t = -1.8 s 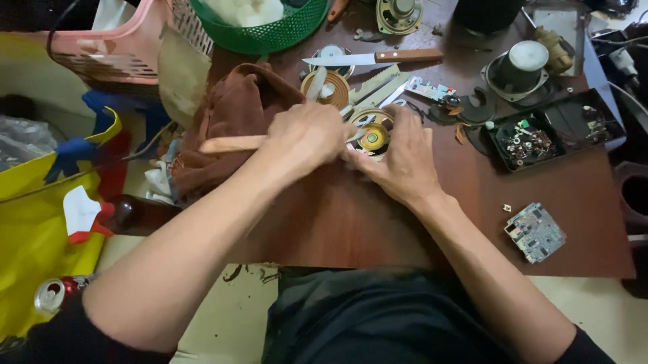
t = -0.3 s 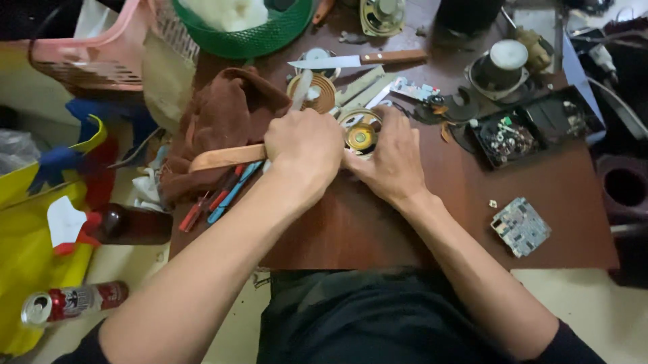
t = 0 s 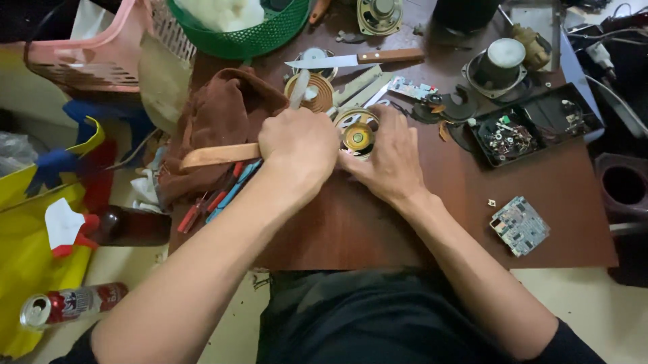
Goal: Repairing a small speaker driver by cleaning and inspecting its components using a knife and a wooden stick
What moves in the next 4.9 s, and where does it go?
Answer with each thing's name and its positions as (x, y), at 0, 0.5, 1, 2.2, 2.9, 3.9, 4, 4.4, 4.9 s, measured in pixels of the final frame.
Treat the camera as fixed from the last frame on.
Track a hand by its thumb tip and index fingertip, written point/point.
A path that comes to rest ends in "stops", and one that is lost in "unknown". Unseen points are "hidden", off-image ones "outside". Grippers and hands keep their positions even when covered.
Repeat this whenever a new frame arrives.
long knife with light wooden handle: (259, 151) (263, 143) (261, 152) (265, 133) (269, 117) (269, 121) (266, 140) (267, 149) (268, 161)
left hand: (313, 130)/(314, 142) (347, 124)/(321, 136) (334, 128)/(318, 142) (346, 128)/(327, 132) (350, 123)/(328, 126) (350, 126)/(329, 129) (340, 126)/(324, 135) (332, 135)/(318, 144) (335, 129)/(329, 143)
right hand: (339, 157)/(371, 110) (339, 154)/(370, 109) (338, 155)/(371, 110) (340, 155)/(371, 111) (339, 157)/(365, 111) (340, 161)/(362, 109) (345, 161)/(361, 102) (355, 120)/(377, 97) (383, 124)/(387, 92)

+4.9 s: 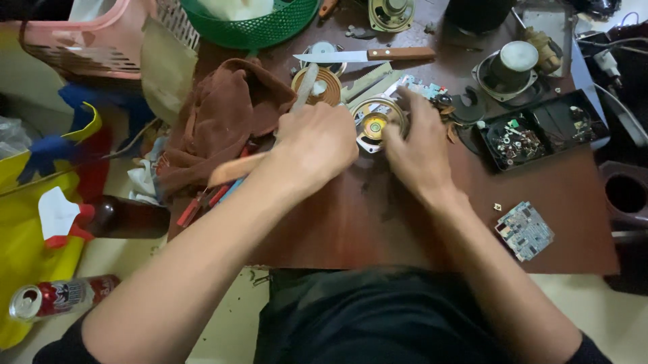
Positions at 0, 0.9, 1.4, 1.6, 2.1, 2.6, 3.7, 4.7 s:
long knife with light wooden handle: (273, 156) (281, 127) (290, 107) (277, 125) (311, 186) (316, 207) (344, 183) (368, 189)
small speaker driver with yellow center: (377, 124) (374, 118) (376, 118) (376, 119) (377, 134) (379, 141) stops
left hand: (344, 125)/(336, 139) (342, 105)/(340, 119) (352, 109)/(347, 124) (344, 114)/(335, 118) (324, 131)/(325, 123) (344, 173)/(361, 132) (353, 165)/(359, 161) (361, 170)/(365, 162)
right hand: (394, 122)/(399, 89) (353, 140)/(395, 118) (354, 144)/(394, 118) (357, 145)/(388, 110) (362, 152)/(384, 104) (362, 168)/(384, 107) (355, 168)/(384, 112) (355, 167)/(386, 115)

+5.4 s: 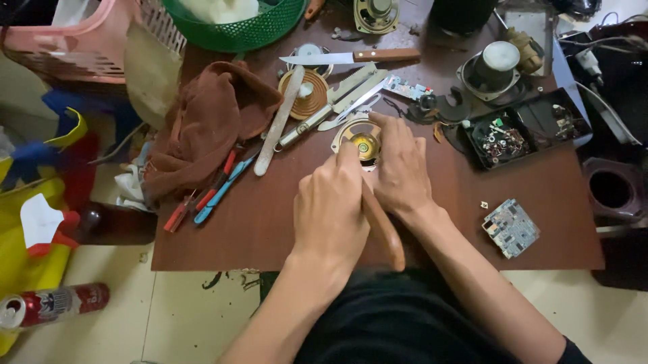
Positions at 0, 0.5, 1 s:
long knife with light wooden handle: (367, 197) (361, 196) (349, 182)
left hand: (352, 184)/(353, 164) (348, 184)/(348, 161) (347, 160)/(351, 159)

